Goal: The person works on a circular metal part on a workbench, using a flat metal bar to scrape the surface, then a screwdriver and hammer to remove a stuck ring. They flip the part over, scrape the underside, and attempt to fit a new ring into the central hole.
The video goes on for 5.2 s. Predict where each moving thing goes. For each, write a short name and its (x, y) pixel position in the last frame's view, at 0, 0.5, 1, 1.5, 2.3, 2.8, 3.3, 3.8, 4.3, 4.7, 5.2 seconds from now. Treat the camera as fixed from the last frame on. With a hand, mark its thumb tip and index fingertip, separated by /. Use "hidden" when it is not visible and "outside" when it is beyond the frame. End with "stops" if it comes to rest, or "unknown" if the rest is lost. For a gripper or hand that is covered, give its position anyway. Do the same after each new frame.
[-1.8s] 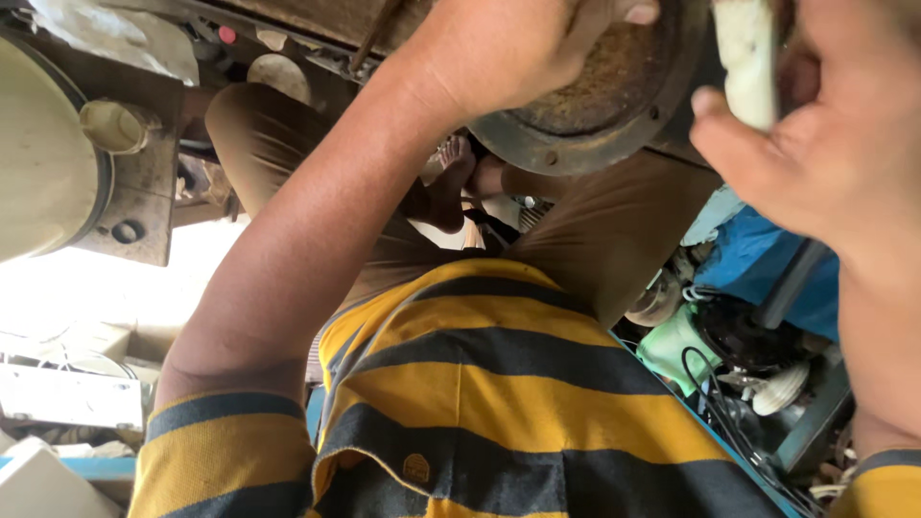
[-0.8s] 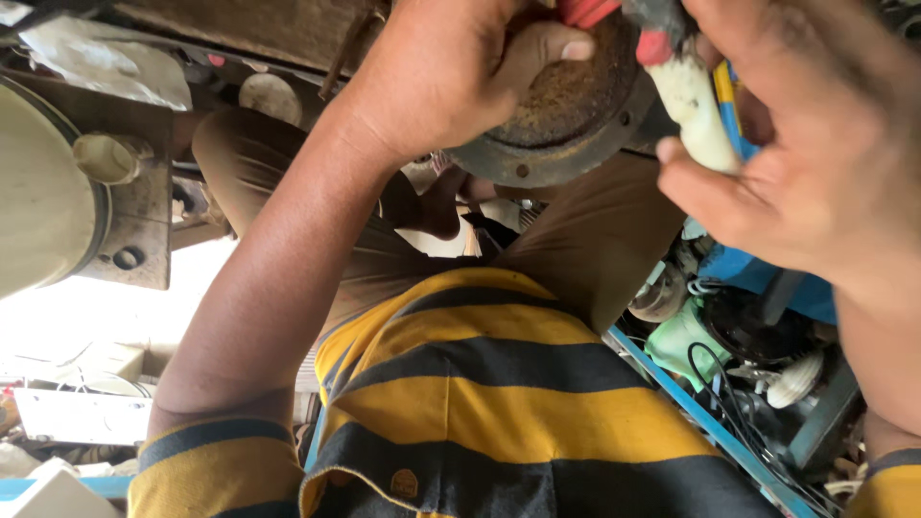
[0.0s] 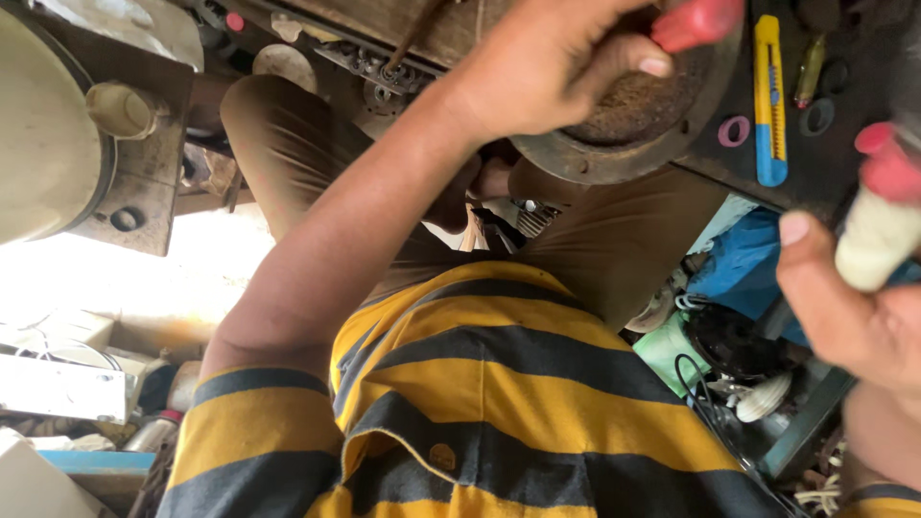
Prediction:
round rusty metal flange plate: (622, 75) (622, 75) (622, 75) (622, 75) (622, 75) (622, 75) (622, 75) (609, 1) outside outside (598, 22)
red-handled screwdriver: (682, 37) (676, 44) (670, 50) (683, 105) (701, 12) outside outside stops
pliers with white and red handles: (889, 187) (779, 147) (716, 127) (725, 147) (857, 223) (807, 177) (788, 194) stops
right hand: (795, 227)/(817, 201) (736, 215)/(805, 142) (704, 205)/(770, 149) (684, 209)/(808, 166) (737, 231)/(891, 221) (752, 214)/(819, 179) (730, 129)/(730, 102) outside outside outside outside

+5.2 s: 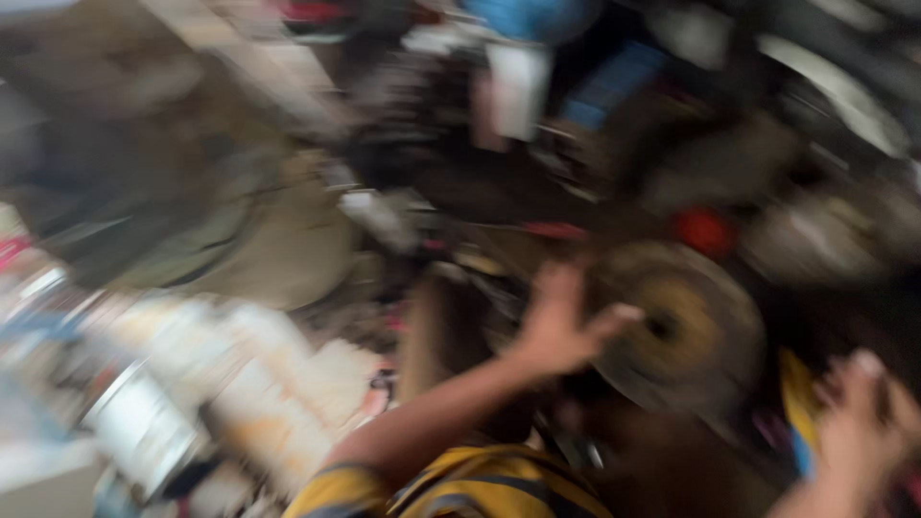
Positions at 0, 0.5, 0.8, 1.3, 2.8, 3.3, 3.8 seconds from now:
round rusty metal flange plate: (671, 328) (657, 337) (653, 353) stops
small dark-edged pink seal ring: hidden (734, 388) (754, 399) (701, 412) (649, 339) stops
left hand: (626, 316)/(592, 265) (587, 368)/(584, 328) (592, 377)/(586, 345) (672, 426)/(669, 404) (641, 330)/(637, 308) unknown
right hand: (846, 351)/(831, 354) (743, 426)/(759, 424) (739, 407)/(752, 397) (694, 434)/(710, 419) (678, 347)/(660, 335) unknown

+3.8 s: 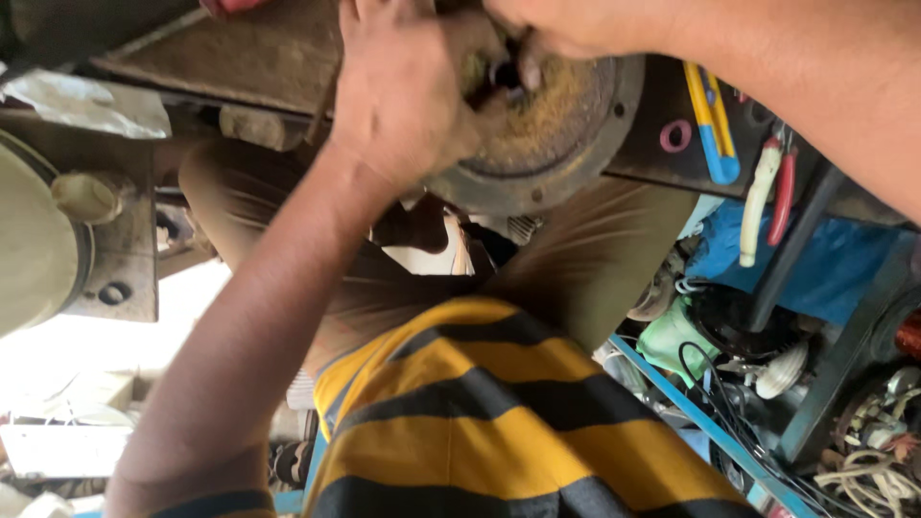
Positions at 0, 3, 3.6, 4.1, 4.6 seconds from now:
small dark-edged pink seal ring: (507, 75) (501, 75) (652, 88) hidden hidden
left hand: (498, 105)/(489, 46) (504, 60)/(472, 56) (498, 108)/(503, 48) (503, 107)/(501, 43) (506, 109)/(499, 52)
right hand: (515, 62)/(512, 32) (499, 95)/(513, 65) (649, 100)/(676, 81) (536, 88)/(541, 57) (542, 95)/(538, 69)

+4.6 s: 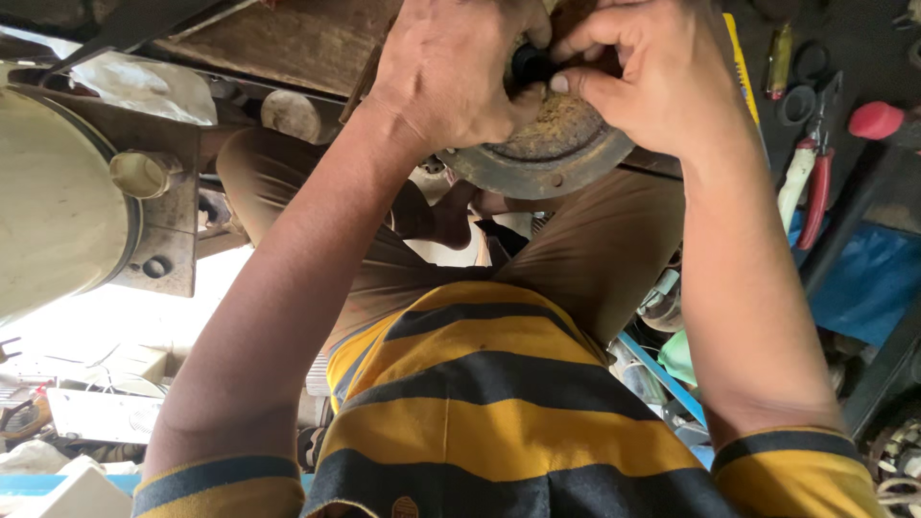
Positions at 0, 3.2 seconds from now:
right hand: (569, 84)/(566, 58) (557, 85)/(556, 76)

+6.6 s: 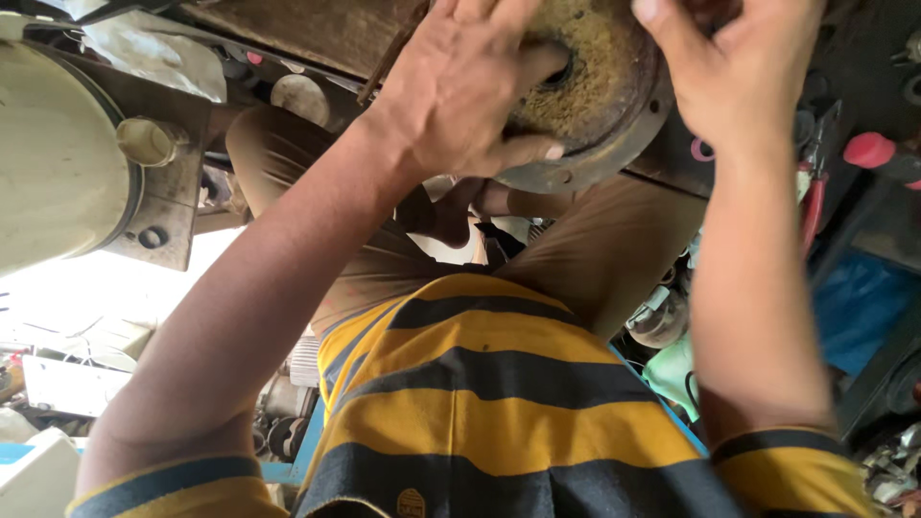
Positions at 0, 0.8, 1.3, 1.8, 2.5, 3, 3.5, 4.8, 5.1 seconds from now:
round rusty metal flange plate: (576, 86) (548, 89) (541, 74) (555, 90) (558, 115) (558, 115) (558, 115) (543, 89) (554, 87)
small dark-edged pink seal ring: hidden hidden hidden hidden hidden hidden hidden (675, 68) (743, 71)
black rubber seal ring: (555, 66) (545, 65) hidden hidden (552, 88) (562, 92) (551, 91) (563, 83) (563, 83)
left hand: (550, 133)/(547, 51) (511, 127)/outside (508, 133)/outside (559, 214)/(495, 90) (523, 109)/(479, 27) (555, 101)/(533, 82) (539, 101)/(510, 71) (497, 144)/(429, 72) (509, 138)/(441, 59)

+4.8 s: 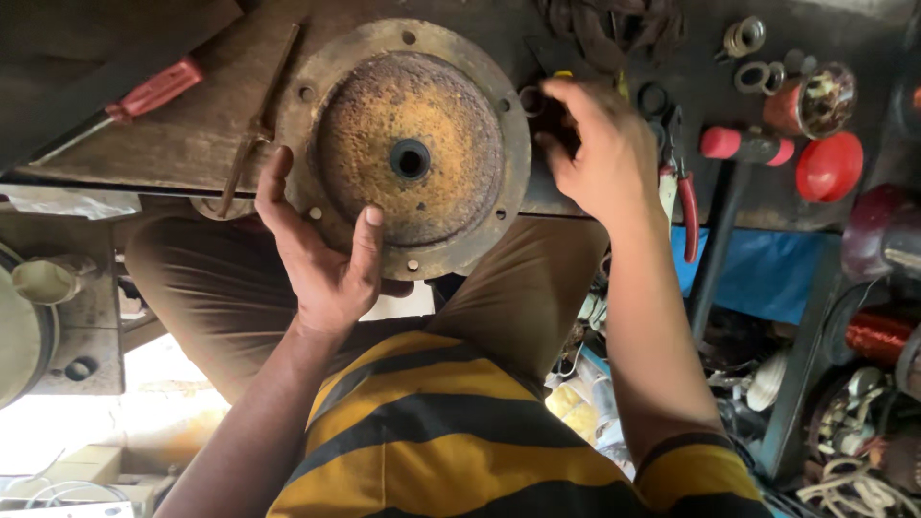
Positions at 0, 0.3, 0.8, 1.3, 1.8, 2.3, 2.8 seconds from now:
round rusty metal flange plate: (406, 151) (413, 149) (413, 143) (408, 138) (412, 136) (403, 145) (427, 154)
small dark-edged pink seal ring: (532, 101) (584, 97) (580, 137) (480, 140) (429, 141) (438, 140) (423, 131)
left hand: (375, 212)/(284, 164) (383, 206)/(292, 150) (389, 200)/(298, 144) (396, 193)/(298, 135) (403, 192)/(297, 142) (397, 193)/(305, 140) (434, 256)/(412, 143)
right hand: (549, 143)/(555, 93) (577, 125)/(597, 45) (608, 159)/(590, 124) (495, 163)/(481, 144) (453, 146)/(434, 145) (453, 132)/(454, 108) (456, 123)/(439, 95)

